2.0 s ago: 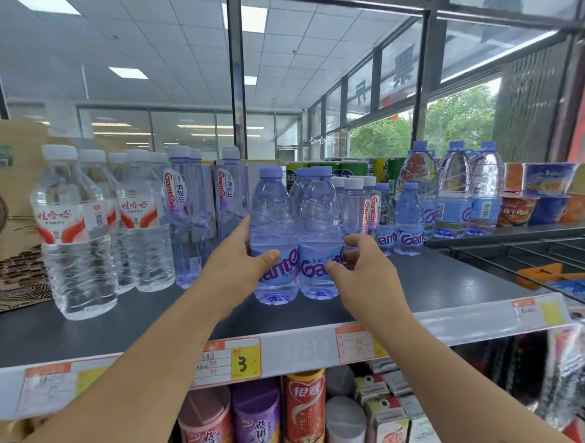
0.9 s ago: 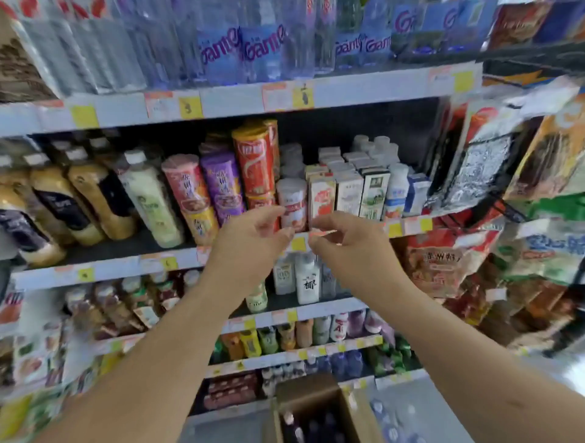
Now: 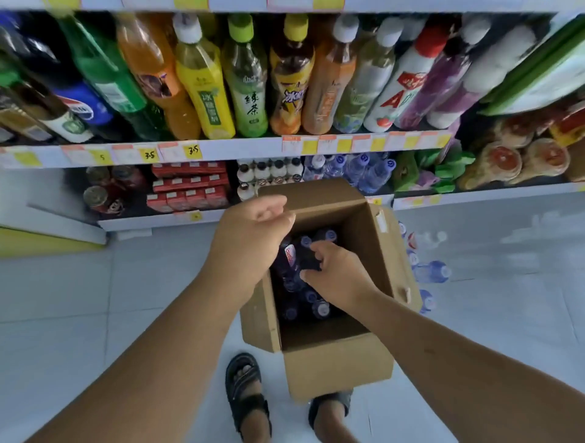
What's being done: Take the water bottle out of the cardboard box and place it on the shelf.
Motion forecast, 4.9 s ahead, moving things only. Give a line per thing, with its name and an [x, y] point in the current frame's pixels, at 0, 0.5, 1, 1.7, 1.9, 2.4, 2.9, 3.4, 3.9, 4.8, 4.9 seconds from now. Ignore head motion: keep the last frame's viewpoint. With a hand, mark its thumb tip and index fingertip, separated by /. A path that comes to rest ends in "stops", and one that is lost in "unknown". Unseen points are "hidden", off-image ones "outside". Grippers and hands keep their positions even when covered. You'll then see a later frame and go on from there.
tall white-capped Ganten water bottle: [288, 260] [281, 251] [324, 262] hidden hidden hidden hidden hidden hidden hidden hidden
left hand: [292, 212]/[290, 194] [278, 225]/[278, 215] [287, 268]/[301, 226] unknown
right hand: [303, 272]/[310, 244] [275, 263]/[285, 237] [301, 247]/[323, 215] unknown

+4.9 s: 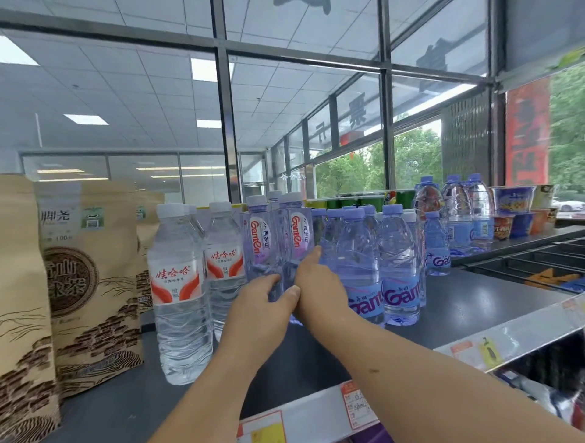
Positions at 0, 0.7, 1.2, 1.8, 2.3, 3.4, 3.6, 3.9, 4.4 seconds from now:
left hand: [292, 286]/[278, 269] [318, 278]/[313, 277] outside/[462, 414] outside outside outside outside outside outside
right hand: [306, 284]/[324, 240] [323, 305]/[322, 279] outside outside outside outside outside outside outside

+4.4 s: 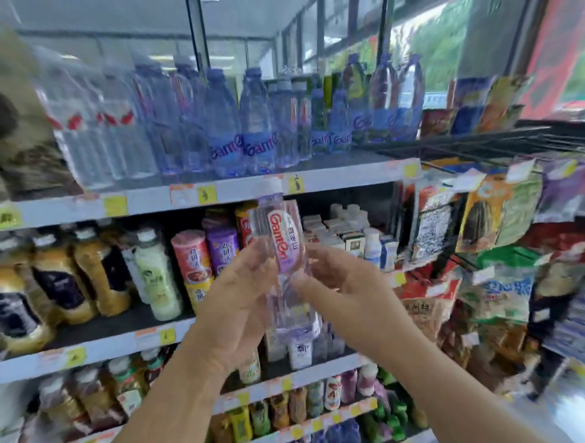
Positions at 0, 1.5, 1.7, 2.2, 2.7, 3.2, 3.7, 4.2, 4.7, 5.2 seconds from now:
small white-capped Ganten water bottle: [286, 269] [311, 125] [310, 125] [309, 123] [305, 115] stops
blue-capped, blue-label Ganten water bottle: outside outside outside outside outside outside outside outside outside [306, 352]
left hand: [286, 265]/[291, 248] [294, 131]/[299, 122] [293, 135]/[297, 124] [291, 136]/[292, 125] [283, 169]/[286, 158] [309, 361]/[310, 346] outside outside outside [280, 333]/[306, 334]
right hand: [291, 274]/[288, 255] [304, 141]/[314, 134] [303, 141]/[312, 134] [300, 140]/[311, 128] [295, 167]/[303, 153] [328, 379]/[323, 369] outside outside outside [304, 312]/[293, 292]

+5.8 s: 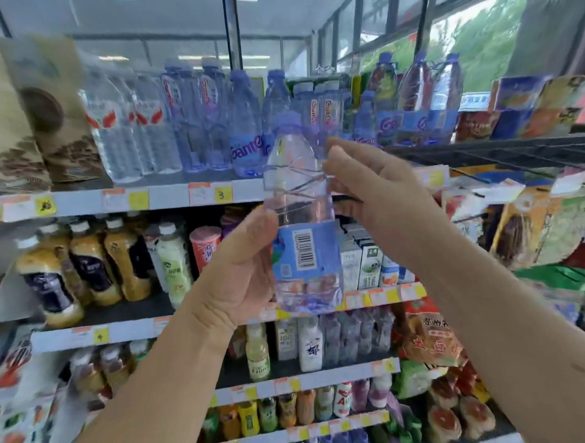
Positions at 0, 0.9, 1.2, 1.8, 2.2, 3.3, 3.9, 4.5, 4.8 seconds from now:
blue-capped, blue-label Ganten water bottle: [302, 217] [269, 109] [251, 100] [251, 133] [249, 135] [245, 132] stops
left hand: [284, 217]/[296, 204] [291, 105]/[269, 92] [260, 100]/[259, 80] [253, 137]/[247, 118] [257, 137]/[236, 113] [300, 318]/[286, 293] outside outside outside
right hand: [330, 159]/[321, 144] [272, 146]/[291, 87] [269, 134]/[258, 109] [253, 155]/[262, 127] [248, 151]/[272, 125] [317, 328]/[310, 309] outside outside outside

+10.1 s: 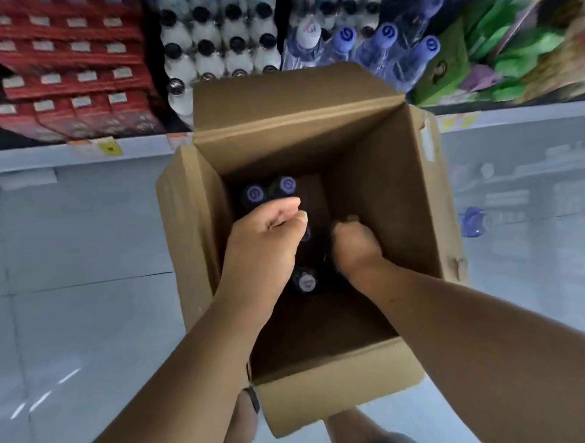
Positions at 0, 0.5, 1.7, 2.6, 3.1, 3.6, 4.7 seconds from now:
small white-capped Ganten water bottle: [333, 248] [345, 230] hidden hidden hidden hidden hidden
left hand: [299, 215]/[300, 195] [311, 232]/[341, 189] unknown
right hand: [340, 242]/[335, 233] [379, 230]/[376, 206] unknown

